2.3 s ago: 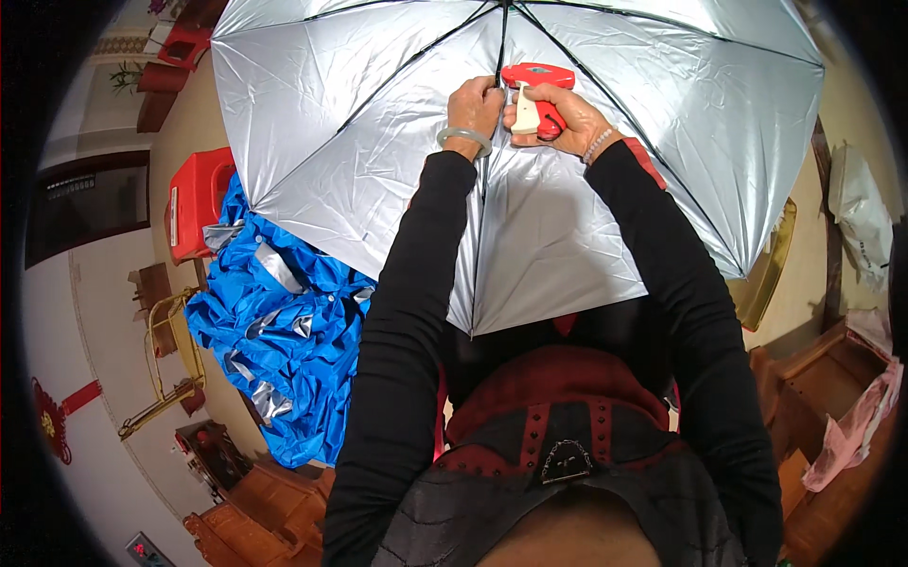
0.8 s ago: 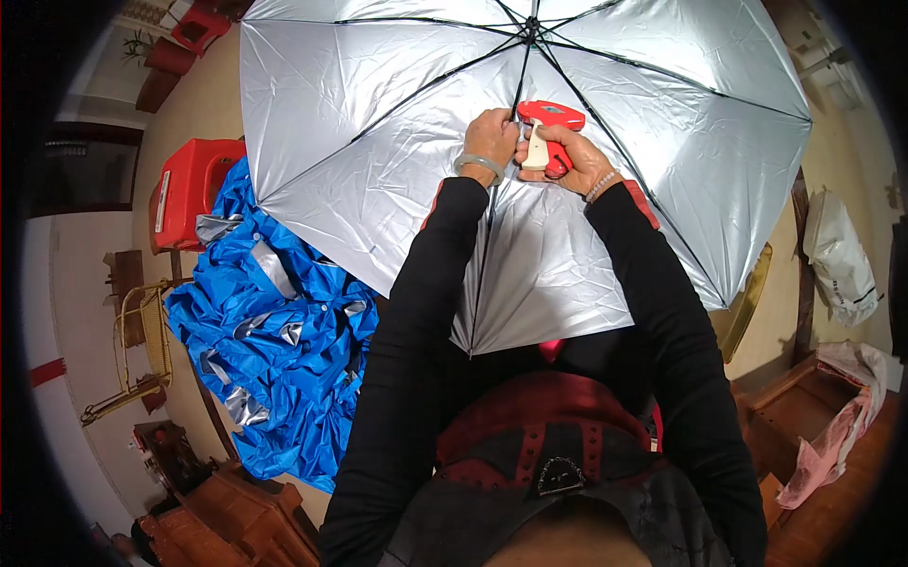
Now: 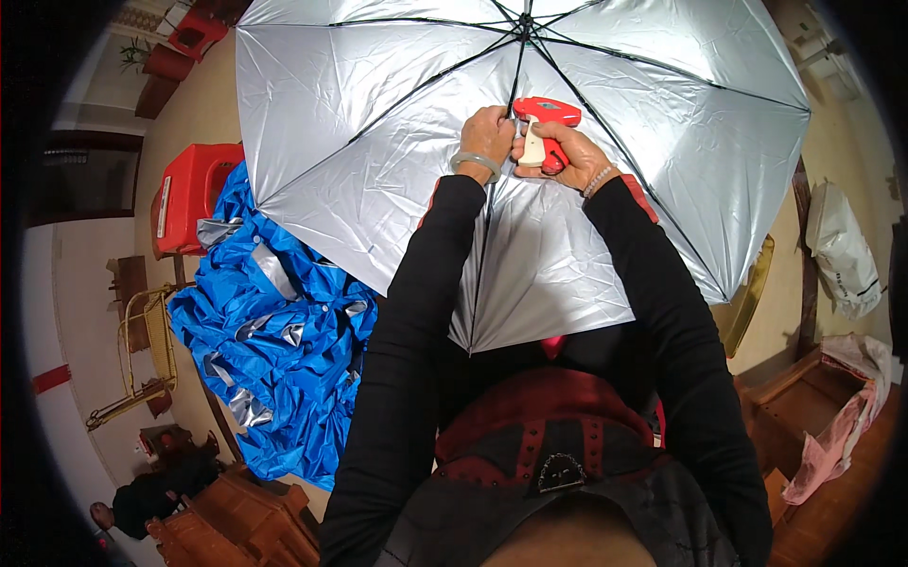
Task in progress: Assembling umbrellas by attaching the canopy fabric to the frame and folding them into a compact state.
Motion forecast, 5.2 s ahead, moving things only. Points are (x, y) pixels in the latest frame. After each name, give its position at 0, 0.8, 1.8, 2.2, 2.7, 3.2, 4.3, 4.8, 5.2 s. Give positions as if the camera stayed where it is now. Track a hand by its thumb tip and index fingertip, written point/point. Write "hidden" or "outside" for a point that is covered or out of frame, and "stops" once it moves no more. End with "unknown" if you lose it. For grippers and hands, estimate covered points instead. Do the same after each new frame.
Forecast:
red and white tagging gun: (545, 130) (547, 129) (565, 127) (621, 93) (583, 116) (576, 119) (547, 131) stops
left hand: (507, 121)/(505, 114) (510, 121)/(509, 114) (512, 121)/(511, 114) (504, 121)/(503, 115) (502, 97)/(500, 94) (520, 123)/(513, 119) (510, 121)/(505, 112) stops
right hand: (537, 125)/(522, 128) (536, 129)/(524, 131) (557, 125)/(545, 126) (606, 93)/(596, 95) (573, 112)/(557, 113) (562, 122)/(553, 120) (534, 130)/(524, 130) stops

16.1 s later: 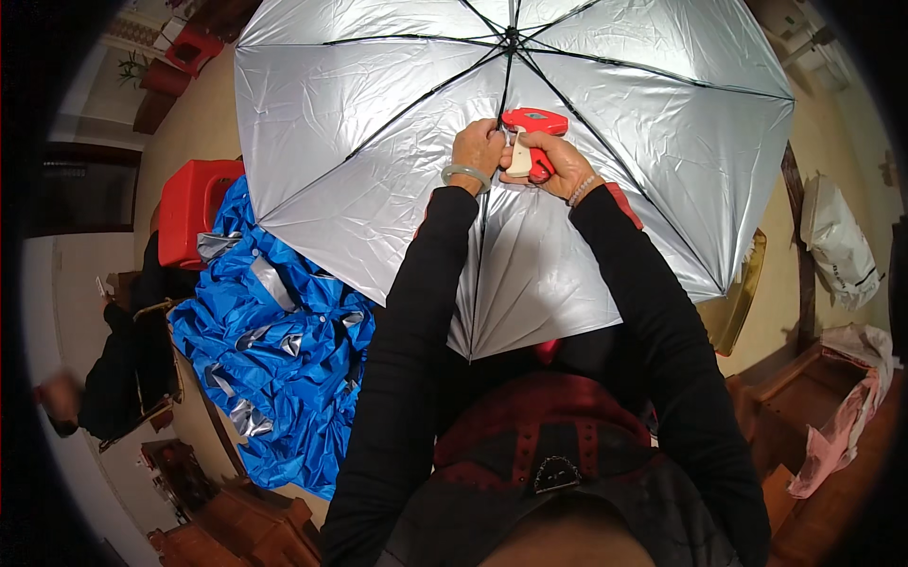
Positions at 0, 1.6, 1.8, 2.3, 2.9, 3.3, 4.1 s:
red and white tagging gun: (532, 140) hidden (533, 140) (533, 140) (532, 135) (531, 140) (563, 134)

